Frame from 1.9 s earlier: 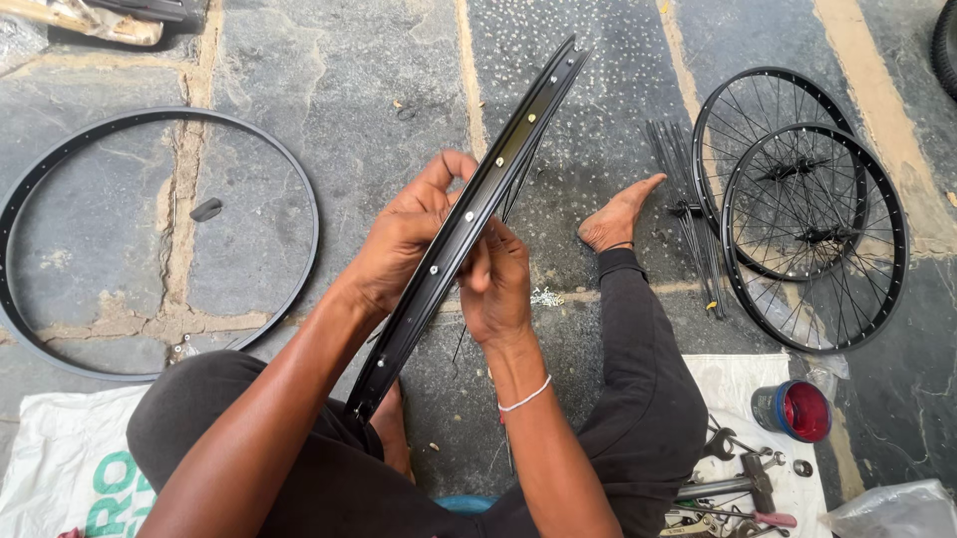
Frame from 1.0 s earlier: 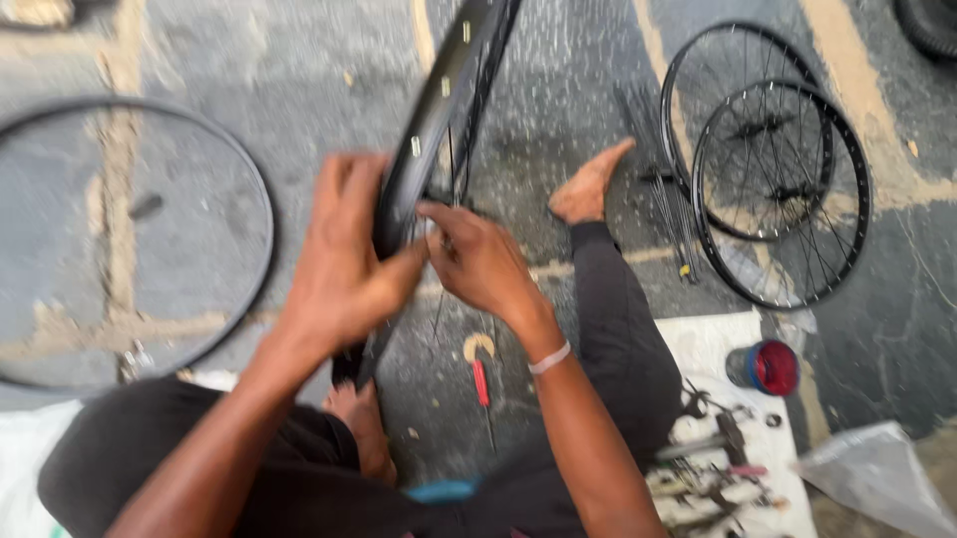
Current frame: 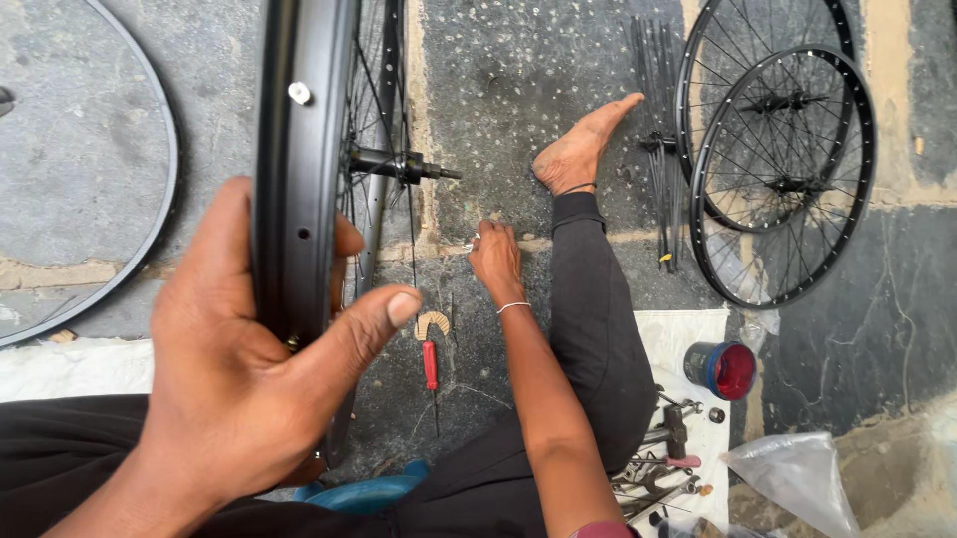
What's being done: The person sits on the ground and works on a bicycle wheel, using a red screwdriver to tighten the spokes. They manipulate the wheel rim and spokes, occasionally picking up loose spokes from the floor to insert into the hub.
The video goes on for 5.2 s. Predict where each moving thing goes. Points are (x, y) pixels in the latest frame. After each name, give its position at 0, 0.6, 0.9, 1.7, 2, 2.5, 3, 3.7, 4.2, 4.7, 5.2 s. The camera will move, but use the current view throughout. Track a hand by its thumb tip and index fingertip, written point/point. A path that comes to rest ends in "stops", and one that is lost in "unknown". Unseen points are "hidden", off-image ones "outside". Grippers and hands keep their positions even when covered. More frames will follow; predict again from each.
black spoked bicycle wheel: (341, 161) (327, 209) (335, 280) (256, 364) (360, 318) (394, 269) (442, 244) (436, 250) (432, 255) (385, 192) (410, 169)
small silver spoke nipple: hidden hidden (516, 257) hidden hidden hidden hidden hidden hidden hidden (338, 309)
left hand: (404, 298)/(332, 248) (428, 370)/(376, 294) (478, 426)/(436, 338) (454, 453)/(431, 348) (344, 366)/(340, 250) (318, 341)/(336, 246) (240, 297)/(246, 213) (242, 301)/(252, 217) (243, 311)/(261, 230) (229, 245)/(263, 298) (435, 305)/(387, 273)
right hand: (476, 241)/(481, 232) (490, 217)/(492, 214) (552, 287)/(530, 258) (410, 464)/(414, 350) (471, 254)/(441, 228) (369, 335)/(374, 243) (291, 287)/(248, 281) (305, 254)/(234, 258) (286, 276)/(242, 265) (490, 220)/(480, 215) (440, 250)/(411, 252)

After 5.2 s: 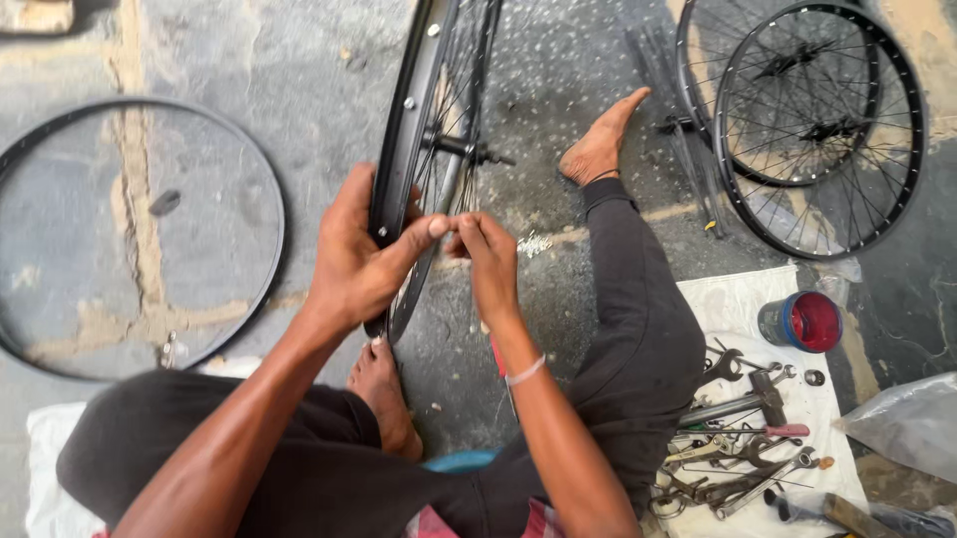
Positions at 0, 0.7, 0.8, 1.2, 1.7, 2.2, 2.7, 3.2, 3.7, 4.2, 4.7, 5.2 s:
black spoked bicycle wheel: (426, 143) (415, 132) (419, 132) (427, 147) (424, 130) (400, 128) (384, 164) (373, 168) (379, 185) (378, 179) (381, 176) (392, 177)
left hand: (445, 217)/(412, 199) (448, 217)/(409, 189) (448, 213)/(413, 183) (454, 240)/(449, 197) (446, 220)/(401, 188) (454, 215)/(410, 189) (455, 221)/(408, 187) (450, 223)/(406, 208) (358, 175)/(363, 132) (358, 173)/(369, 132) (333, 164)/(355, 126) (356, 176)/(355, 138)
right hand: (464, 214)/(445, 223) (450, 184)/(452, 202) (451, 193)/(458, 211) (438, 213)/(434, 171) (532, 266)/(542, 258) (515, 243)/(524, 245) (390, 181)/(370, 133) (399, 176)/(395, 99) (414, 179)/(377, 149) (417, 206)/(386, 155) (398, 204)/(372, 165) (382, 162)/(353, 177)

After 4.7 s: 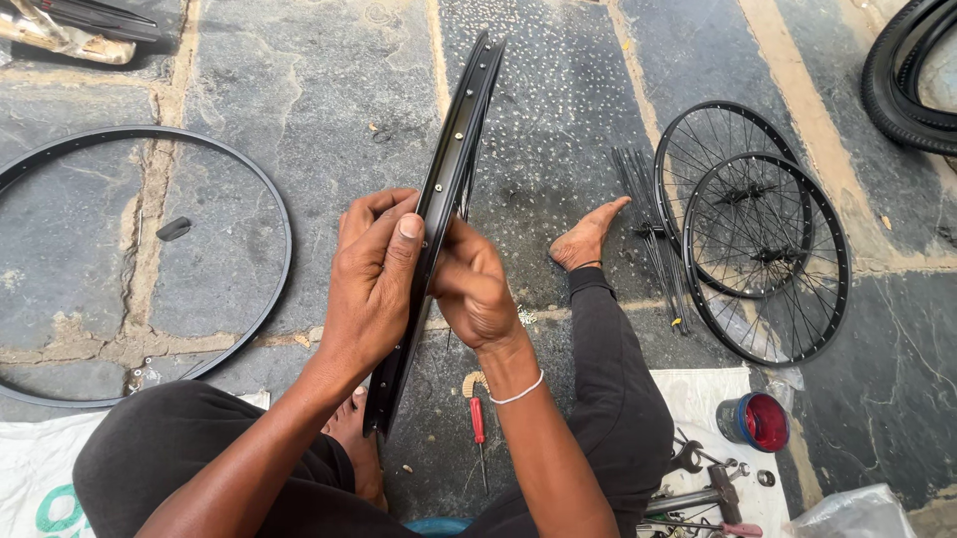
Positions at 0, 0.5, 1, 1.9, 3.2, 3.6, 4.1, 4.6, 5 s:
black spoked bicycle wheel: (435, 239) (442, 241) (471, 238) (476, 247) (400, 273) (400, 278) (401, 279) (400, 281) (408, 278)
red-handled screwdriver: (478, 436) (478, 436) (478, 436) (478, 436) (403, 303) (407, 298) (389, 303) (375, 304) (370, 318)
left hand: (415, 222)/(428, 197) (423, 235)/(422, 206) (393, 223)/(399, 199) (406, 234)/(408, 210) (493, 275)/(492, 235) (505, 272)/(484, 281) (508, 274)/(488, 285) (505, 273)/(491, 281) (510, 271)/(495, 280)
right hand: (437, 265)/(421, 229) (434, 228)/(402, 237) (413, 252)/(397, 225) (408, 282)/(409, 234) (524, 258)/(644, 173) (528, 261)/(634, 184) (520, 264)/(596, 184) (512, 256)/(564, 172) (497, 267)/(538, 167)

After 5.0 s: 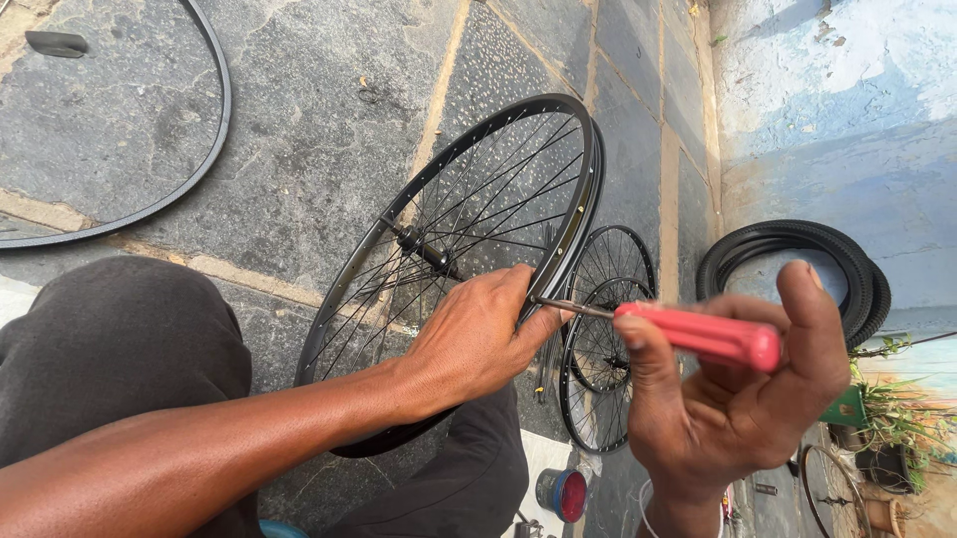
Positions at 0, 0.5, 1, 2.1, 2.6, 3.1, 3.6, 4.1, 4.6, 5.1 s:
black spoked bicycle wheel: (447, 266) (437, 269) (440, 271) (483, 242) (458, 238) (478, 249) (473, 214) (471, 256) (448, 266) (437, 264)
red-handled screwdriver: (665, 326) (655, 316) (658, 323) (316, 436) (281, 446) stops
small silver spoke nipple: hidden hidden hidden hidden hidden hidden hidden (515, 305) (494, 312) hidden
left hand: (562, 312)/(525, 310) (559, 319)/(526, 314) (563, 324)/(529, 304) (484, 211)/(444, 260) (471, 296)/(466, 258) (466, 310)/(468, 260) (463, 297)/(454, 247) (491, 334)/(484, 285) (493, 349)/(499, 290) (486, 345)/(494, 296)
right hand: (644, 317)/(785, 285) (656, 295)/(776, 215) (657, 324)/(772, 237) (328, 398)/(342, 395) (437, 248)/(441, 238) (407, 361)/(415, 361) (388, 346)/(393, 348) (522, 310)/(520, 296) (505, 313)/(518, 259) (502, 313)/(527, 254)

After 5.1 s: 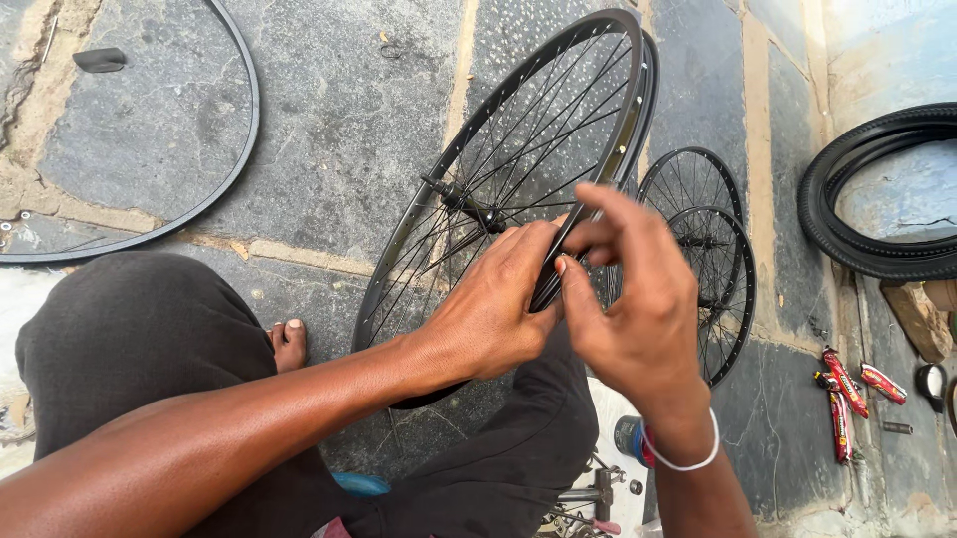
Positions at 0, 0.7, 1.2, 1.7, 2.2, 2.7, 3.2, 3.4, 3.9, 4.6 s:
black spoked bicycle wheel: (493, 217) (544, 222) (561, 235) (564, 244) (588, 242) (564, 239) (535, 252) (533, 251) (527, 252) (519, 255)
red-handled screwdriver: (393, 403) (393, 403) (400, 400) (407, 398) (414, 397) (767, 299) (794, 377) (790, 396) (764, 395) (744, 396)
left hand: (560, 298)/(562, 243) (560, 238)/(561, 196) (522, 216)/(512, 191) (517, 225)/(508, 193) (568, 230)/(552, 251) (629, 317)/(575, 296) (654, 321)/(625, 273) (653, 316)/(623, 287) (658, 311)/(620, 289) (653, 316)/(605, 303)
right hand: (570, 262)/(590, 188) (536, 248)/(512, 227) (492, 225)/(478, 210) (480, 255)/(495, 213) (413, 373)/(433, 369) (785, 313)/(838, 306) (798, 397)/outside (788, 418)/outside (756, 410)/(907, 450) (738, 398)/(910, 348)

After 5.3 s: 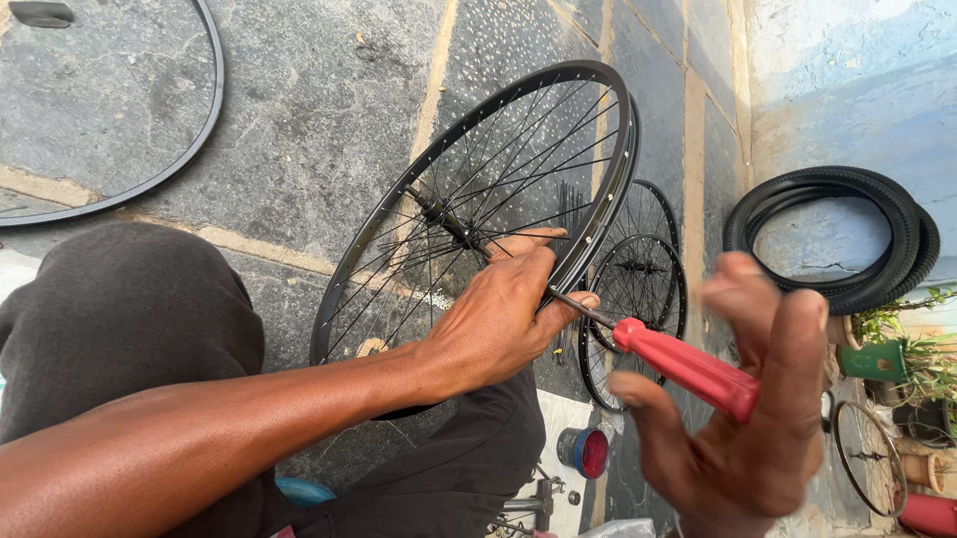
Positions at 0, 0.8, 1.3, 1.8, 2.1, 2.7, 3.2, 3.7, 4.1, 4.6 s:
black spoked bicycle wheel: (471, 238) (469, 237) (468, 237) (464, 232) (463, 230) (462, 233) (465, 233) (471, 232) (524, 219) (533, 215)
red-handled screwdriver: (661, 354) (677, 380) (659, 372) (631, 361) (637, 355) (630, 367) (642, 368) (693, 378) (585, 327) (517, 414)
left hand: (591, 304)/(547, 300) (594, 304)/(549, 302) (603, 300)/(552, 303) (597, 295)/(547, 304) (592, 291)/(546, 292) (593, 293)/(542, 297) (596, 300)/(544, 299) (597, 299)/(550, 292) (542, 193)/(512, 194) (540, 229)/(526, 182)
right hand: (632, 366)/(822, 289) (676, 390)/(792, 387) (673, 378)/(795, 344) (663, 373)/(775, 311) (652, 368)/(792, 300) (620, 392)/(780, 315) (632, 362)/(787, 330) (648, 361)/(808, 331) (545, 312)/(568, 309) (419, 284)/(414, 278)

